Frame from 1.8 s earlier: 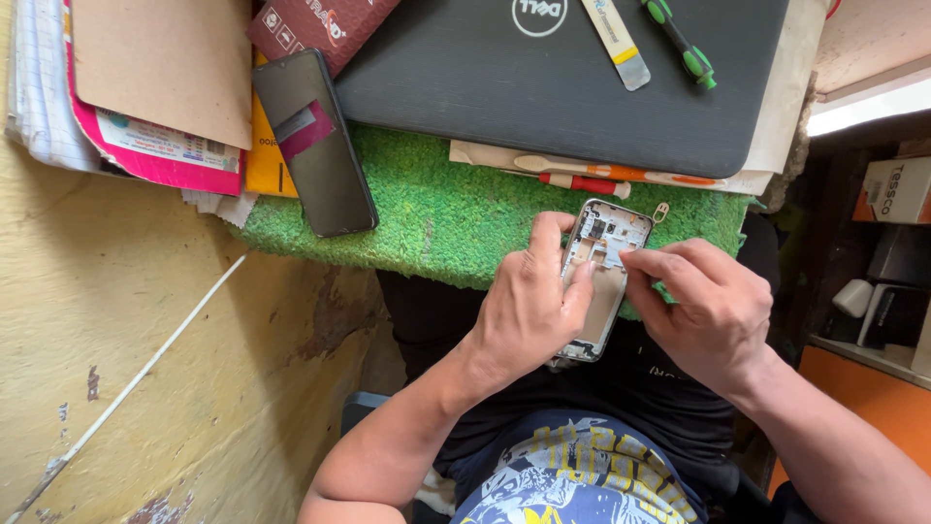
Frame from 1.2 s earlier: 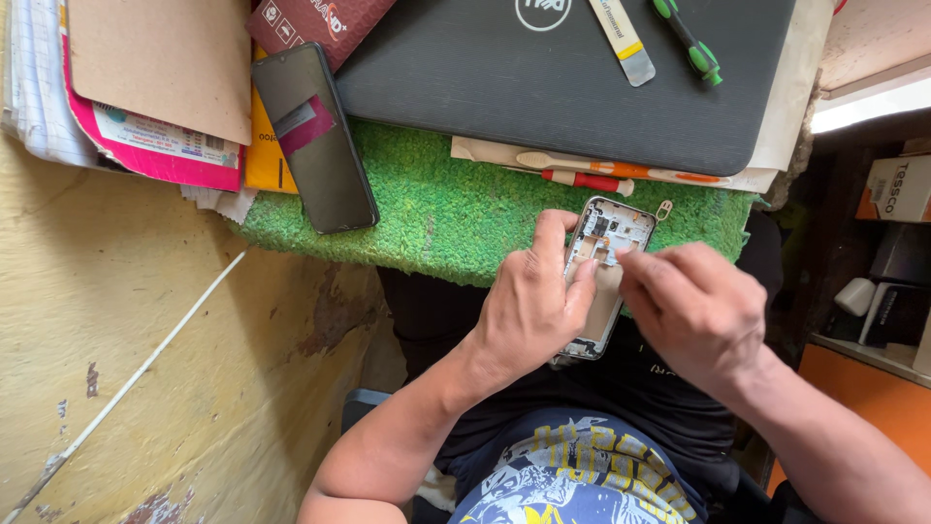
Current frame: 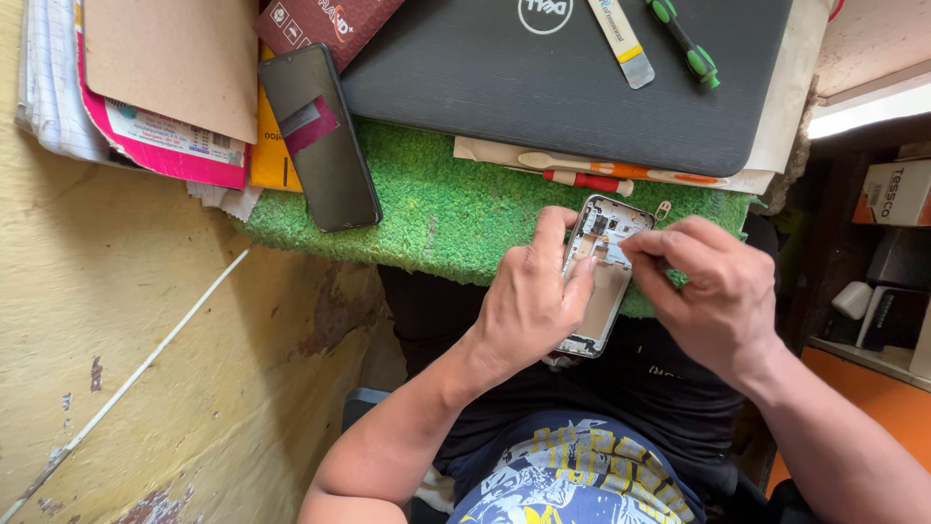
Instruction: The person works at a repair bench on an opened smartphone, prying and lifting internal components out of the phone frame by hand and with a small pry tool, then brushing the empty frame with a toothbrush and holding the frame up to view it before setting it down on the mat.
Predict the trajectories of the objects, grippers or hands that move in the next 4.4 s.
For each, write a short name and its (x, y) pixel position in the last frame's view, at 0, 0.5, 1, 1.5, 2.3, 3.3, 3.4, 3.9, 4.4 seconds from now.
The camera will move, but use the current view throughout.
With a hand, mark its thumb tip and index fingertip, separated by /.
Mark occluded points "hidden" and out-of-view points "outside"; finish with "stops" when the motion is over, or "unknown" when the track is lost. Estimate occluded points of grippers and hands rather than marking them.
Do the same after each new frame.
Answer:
small metal pry blade with blue end: (615, 252) (605, 254) (609, 261) (614, 255) (606, 260) (636, 253) (635, 257) (635, 257) (662, 224)
left hand: (589, 260)/(576, 224) (588, 261)/(575, 226) (588, 262)/(575, 227) (587, 263)/(576, 227) (586, 266)/(572, 229) (593, 265)/(590, 220) (594, 265)/(594, 220) (594, 264)/(594, 218) (591, 247)/(616, 222)
right hand: (630, 259)/(629, 243) (613, 279)/(609, 258) (615, 278)/(615, 262) (629, 265)/(633, 252) (617, 279)/(612, 261) (654, 245)/(649, 236) (655, 247)/(648, 237) (656, 246)/(645, 240) (680, 226)/(687, 215)

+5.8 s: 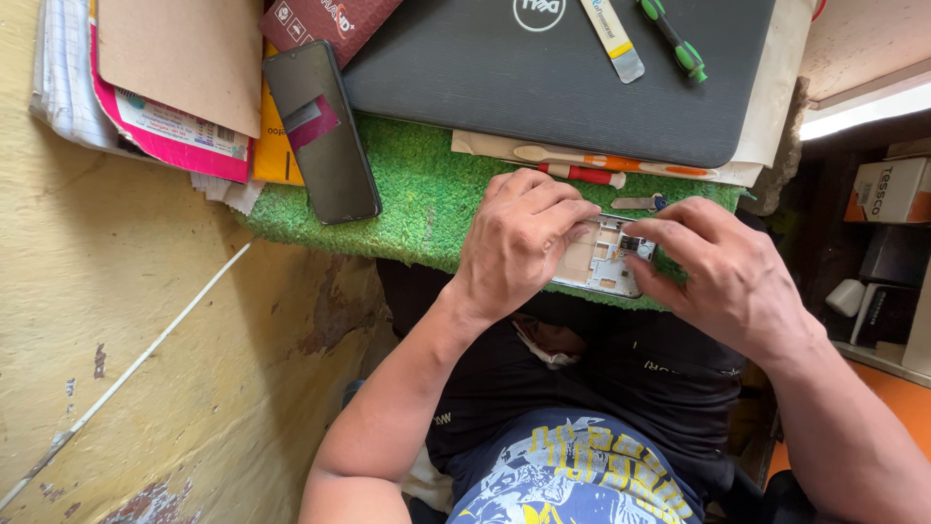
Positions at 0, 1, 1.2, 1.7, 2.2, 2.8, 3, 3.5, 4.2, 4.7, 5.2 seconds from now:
small black phone component: (633, 246) (663, 236) (640, 255) (642, 292) (630, 307) (661, 306) (672, 319) (670, 331) (639, 315) (593, 259) (585, 248)
left hand: (584, 231)/(592, 208) (592, 237)/(595, 209) (636, 283)/(632, 238) (630, 309)/(633, 285) (614, 307)/(614, 302) (635, 311)/(651, 282) (633, 327)/(654, 301) (642, 332)/(662, 315) (633, 327)/(647, 298) (582, 270)/(592, 241) (576, 262)/(583, 230)
right hand: (632, 265)/(632, 235) (682, 228)/(673, 221) (671, 247)/(661, 238) (660, 292)/(662, 275) (648, 312)/(648, 294) (673, 315)/(684, 306) (675, 331)/(705, 312) (683, 344)/(723, 293) (662, 321)/(676, 287) (704, 196)/(711, 192) (679, 209)/(681, 194)

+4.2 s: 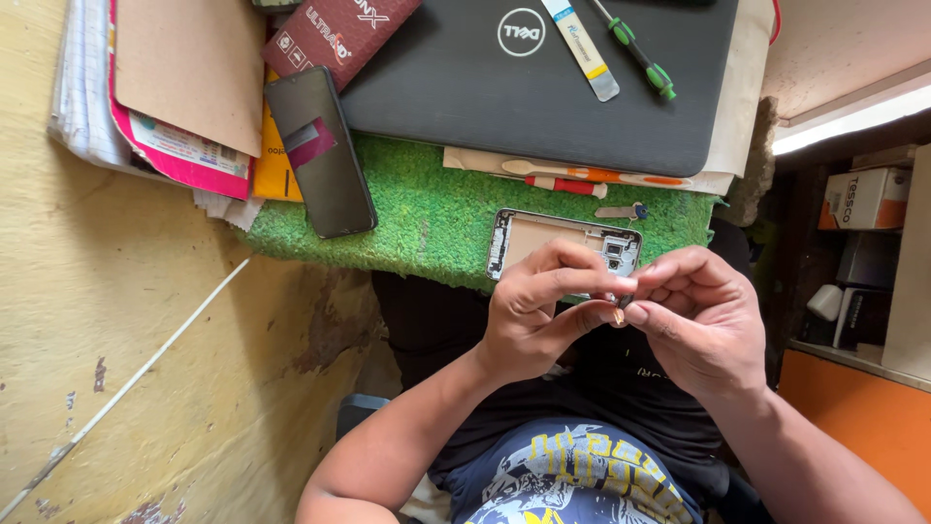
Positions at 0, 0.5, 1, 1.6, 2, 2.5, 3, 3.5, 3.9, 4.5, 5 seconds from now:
small black phone component: (623, 304) (578, 255) (571, 246) (564, 262) (585, 283) (604, 304) (605, 291) hidden hidden hidden hidden
orange and white toothbrush: (596, 173) (596, 173) (587, 185) (774, 282) (672, 314) (662, 304) (654, 304) (656, 301) (653, 309) (663, 304) (672, 308)
left hand: (616, 314)/(627, 285) (568, 265)/(576, 238) (562, 258)/(568, 229) (553, 273)/(565, 244) (576, 294)/(581, 265) (593, 311)/(600, 300) (593, 297)/(595, 279) (604, 294)/(607, 277) (602, 285)/(608, 269) (607, 288)/(614, 266) (610, 292)/(617, 270)
right hand: (644, 311)/(655, 279) (677, 197)/(683, 192) (656, 210)/(656, 195) (759, 301)/(761, 244) (659, 322)/(643, 267) (644, 306)/(644, 286) (636, 294)/(637, 269) (635, 294)/(639, 270) (641, 295)/(647, 273) (656, 287)/(662, 268) (669, 280)/(677, 263)

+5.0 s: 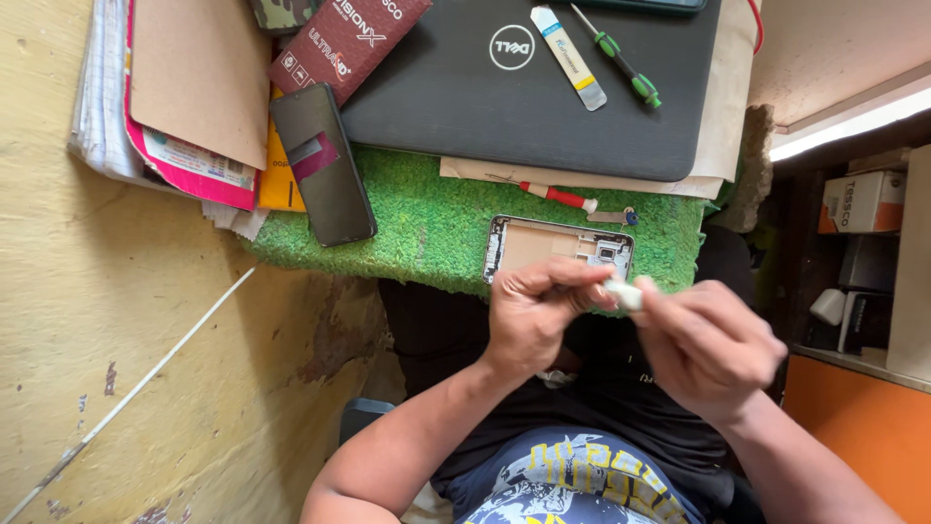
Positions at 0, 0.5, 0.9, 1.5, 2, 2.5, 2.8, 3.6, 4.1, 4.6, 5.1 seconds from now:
small metal pry blade with blue end: (611, 217) (611, 217) (611, 217) (611, 217) (611, 217) (611, 217) (611, 217) (607, 219) (591, 283) (590, 272) (592, 275)
small black phone component: hidden (606, 284) (612, 290) (622, 308) (641, 312) (589, 279) hidden hidden (580, 277) stops
orange and white toothbrush: (658, 309) (669, 309) (670, 285) (683, 337) (691, 343) (669, 289) (635, 141) (591, 108) stops
left hand: (597, 294)/(604, 272) (593, 294)/(600, 272) (599, 296)/(605, 279) (610, 317)/(624, 304) (621, 321)/(625, 306) (575, 278)/(580, 269) (598, 288)/(609, 275) (578, 268)/(589, 260) (570, 266)/(580, 265) (574, 261)/(584, 266) (577, 264)/(587, 268)
right hand: (653, 281)/(659, 264) (652, 279)/(658, 262) (655, 278)/(655, 259) (655, 321)/(640, 301) (659, 324)/(660, 323) (656, 273)/(637, 227) (604, 136)/(556, 106) (628, 225)/(624, 212) (600, 275)/(604, 260) stops

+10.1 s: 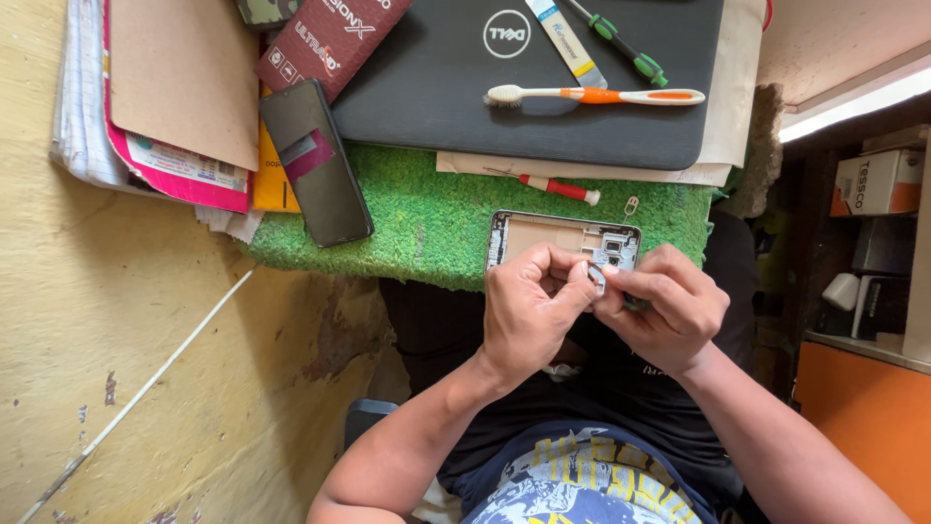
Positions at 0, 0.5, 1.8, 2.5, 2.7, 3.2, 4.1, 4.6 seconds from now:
small metal pry blade with blue end: (598, 275) (599, 269) (600, 267) (630, 244) (610, 252) (607, 266) (603, 273) hidden
left hand: (589, 266)/(594, 268) (590, 265)/(595, 265) (592, 265)/(596, 267) (586, 263)/(600, 247) stops
right hand: (599, 276)/(612, 267) (603, 274)/(614, 265) (601, 272)/(615, 267) (637, 250)/(644, 231) (621, 257)/(625, 243) (614, 264)/(618, 252) (609, 265)/(614, 256) (644, 211)/(640, 199)

